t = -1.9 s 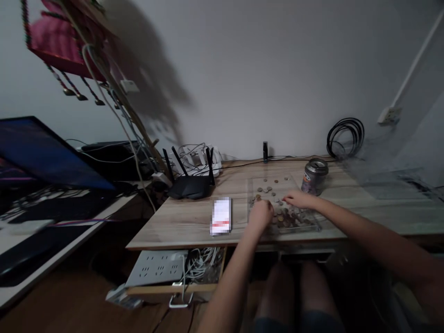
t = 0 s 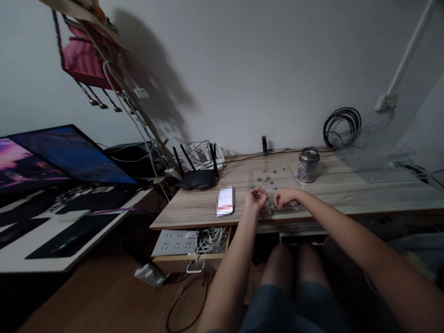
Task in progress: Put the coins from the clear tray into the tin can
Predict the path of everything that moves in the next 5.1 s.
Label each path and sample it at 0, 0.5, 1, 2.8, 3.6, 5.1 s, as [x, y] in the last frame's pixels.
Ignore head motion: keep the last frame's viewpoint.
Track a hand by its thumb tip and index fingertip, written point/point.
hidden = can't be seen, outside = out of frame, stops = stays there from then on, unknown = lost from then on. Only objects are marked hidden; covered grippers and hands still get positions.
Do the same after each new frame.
handful of coins: [259, 196] [260, 196] [249, 200] [247, 221] [271, 192] [277, 192]
left hand: [257, 191]/[259, 188] [260, 192]/[260, 188] [250, 194]/[248, 194] [244, 215]/[247, 206] [272, 186]/[273, 181] [277, 186]/[283, 187]
right hand: [278, 211]/[276, 210] [266, 183]/[266, 184] [271, 211]/[268, 210] [258, 210]/[254, 213] unknown

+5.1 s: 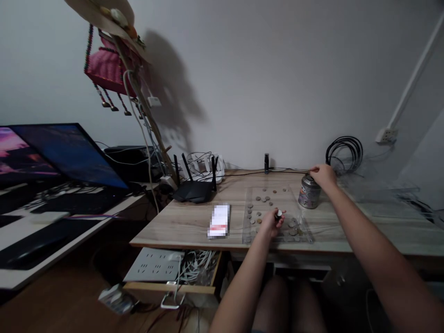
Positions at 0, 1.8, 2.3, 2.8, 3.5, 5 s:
left hand: [278, 210]/[284, 212] [282, 212]/[285, 208] [282, 212]/[284, 208] [275, 213]/[275, 206] stops
right hand: [308, 176]/[307, 175] [286, 198]/[287, 197] [285, 211]/[283, 210] unknown

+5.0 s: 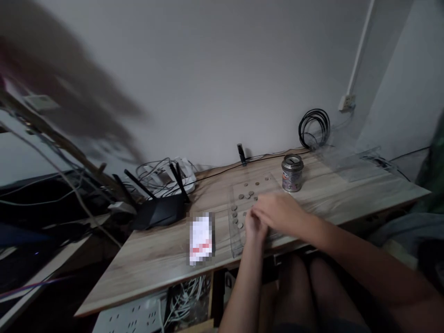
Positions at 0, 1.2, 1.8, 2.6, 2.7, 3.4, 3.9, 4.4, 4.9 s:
right hand: [260, 220]/[258, 217] [266, 199]/[263, 197] [289, 158]/[286, 157] [267, 197]/[263, 198] [280, 171]/[276, 170] [259, 216]/[257, 215] [265, 191]/[265, 192] [281, 166]/[281, 165] [279, 174]/[278, 174]

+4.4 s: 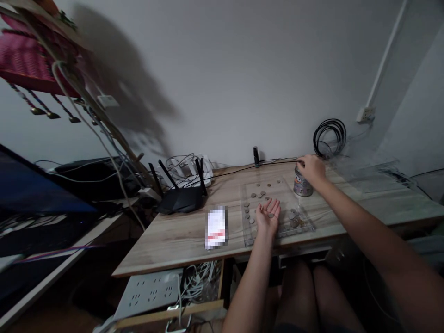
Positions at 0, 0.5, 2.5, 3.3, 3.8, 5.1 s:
handful of mixed coins: hidden hidden [249, 225] [252, 227] [253, 240] [257, 232]
left hand: [261, 204]/[270, 199] [263, 200]/[272, 196] [241, 215]/[246, 210] [251, 218]/[250, 211] [252, 228]/[253, 223] [253, 221]/[257, 215]
right hand: [295, 170]/[295, 169] [293, 178]/[291, 178] [263, 234]/[255, 228] [256, 198]/[256, 200] unknown

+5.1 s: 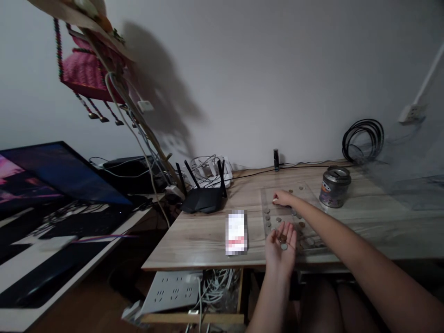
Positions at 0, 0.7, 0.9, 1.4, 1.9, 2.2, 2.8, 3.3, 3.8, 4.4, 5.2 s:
handful of mixed coins: [282, 242] hidden hidden hidden [288, 229] [296, 229] [289, 229] [293, 228] [292, 227] [292, 225] [299, 227]
left hand: [278, 230]/[282, 224] [268, 207]/[268, 214] [265, 208]/[265, 213] [282, 216]/[283, 220] [287, 218]/[288, 219] [292, 221]/[291, 219] [288, 219]/[286, 221] [292, 220]/[293, 215] [291, 217]/[290, 220] [291, 219]/[293, 215] [302, 218]/[304, 216]
right hand: [274, 204]/[274, 201] [294, 246]/[281, 227] [299, 249]/[288, 246] [335, 240]/[318, 236] [333, 240]/[331, 241] [304, 220]/[298, 216] [331, 242]/[323, 245] [334, 241]/[332, 240] [337, 237]/[321, 233] [333, 239]/[329, 241] [339, 169]/[338, 169]

